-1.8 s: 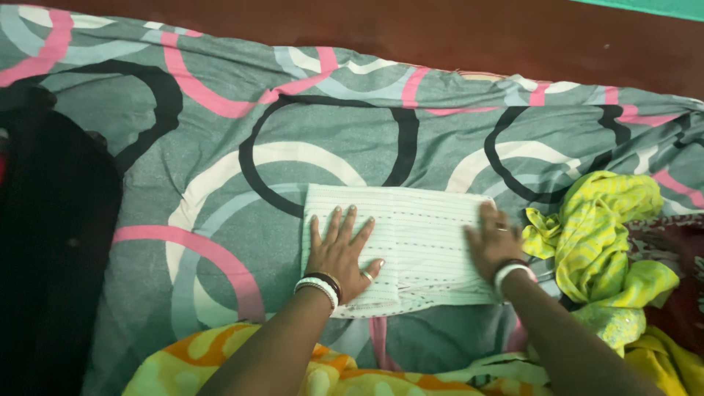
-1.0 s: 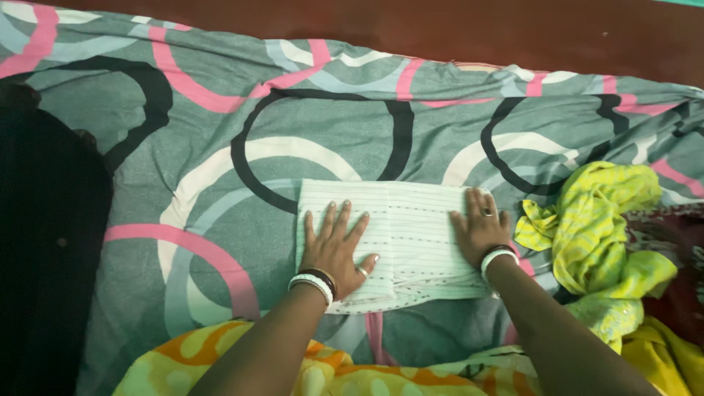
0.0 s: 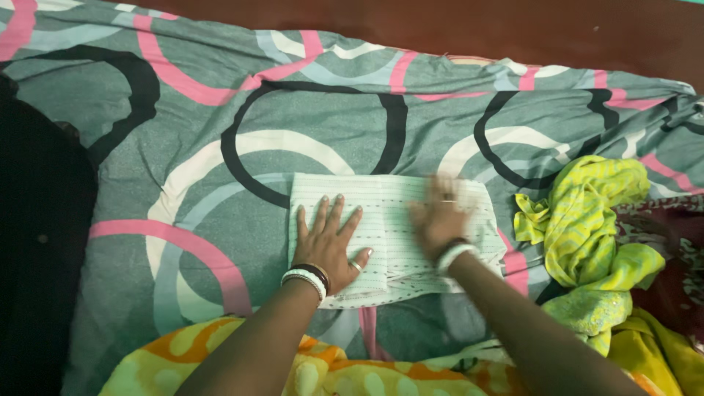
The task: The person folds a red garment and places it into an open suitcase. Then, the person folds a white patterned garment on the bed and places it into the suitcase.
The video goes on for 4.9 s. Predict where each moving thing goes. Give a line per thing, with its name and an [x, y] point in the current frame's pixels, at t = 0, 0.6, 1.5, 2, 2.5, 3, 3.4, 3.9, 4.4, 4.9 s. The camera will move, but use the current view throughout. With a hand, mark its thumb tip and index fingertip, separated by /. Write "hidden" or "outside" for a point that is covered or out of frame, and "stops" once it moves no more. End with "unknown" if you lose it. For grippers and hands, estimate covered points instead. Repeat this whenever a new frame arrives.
left hand: [367, 253]/[358, 209] [369, 252]/[360, 209] [367, 250]/[358, 208] [369, 251]/[360, 208] [367, 259]/[361, 207] [366, 256]/[357, 209] [367, 251]/[358, 207] [362, 255]/[360, 205] [367, 240]/[354, 196] [337, 204]/[319, 190]
right hand: [411, 206]/[433, 176] [461, 205]/[489, 188] [417, 198]/[443, 170] [442, 205]/[464, 180] [335, 246]/[342, 203] [364, 224]/[378, 182] [427, 208]/[443, 187] [330, 241]/[334, 200] [412, 180]/[407, 160] [383, 195]/[374, 179]

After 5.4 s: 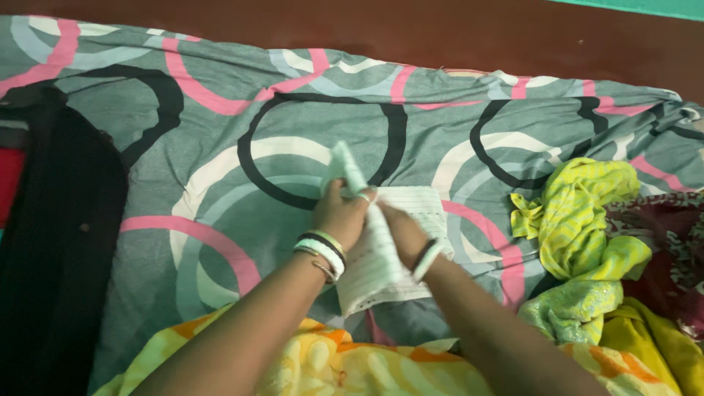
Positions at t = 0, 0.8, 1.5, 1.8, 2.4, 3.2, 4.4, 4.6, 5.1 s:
left hand: [369, 192]/[350, 182] [401, 262]/[393, 218] [393, 264]/[387, 221] [357, 226]/[332, 202] [311, 180]/[311, 181] [372, 251]/[355, 210] [370, 255]/[354, 210] [367, 258]/[355, 211] [375, 304]/[394, 236]
right hand: [379, 208]/[363, 211] [424, 225]/[435, 207] [421, 214]/[430, 191] [413, 208]/[414, 209] [368, 295]/[343, 266] [415, 228]/[426, 202] [363, 224]/[370, 190] [362, 240]/[366, 205] [428, 255]/[416, 253]

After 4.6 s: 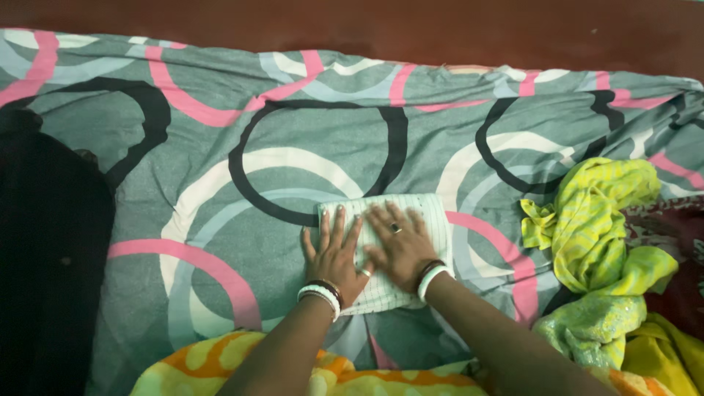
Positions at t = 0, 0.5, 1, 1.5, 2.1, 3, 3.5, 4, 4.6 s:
white striped garment: [384, 253] [377, 236] [373, 216] [378, 245] [368, 251] [365, 238] [360, 239] [376, 239] [366, 244]
left hand: [370, 264]/[357, 218] [380, 312]/[397, 242] [387, 235]/[381, 224] [307, 214]/[310, 217] [308, 217]/[275, 172] [247, 201]/[213, 162] [346, 252]/[331, 210] stops
right hand: [365, 247]/[368, 211] [433, 259]/[421, 258] [411, 246]/[403, 193] [455, 230]/[452, 207] [382, 268]/[377, 220] [473, 215]/[480, 194] [477, 229]/[451, 205] [559, 221]/[546, 185] [453, 235]/[467, 205]

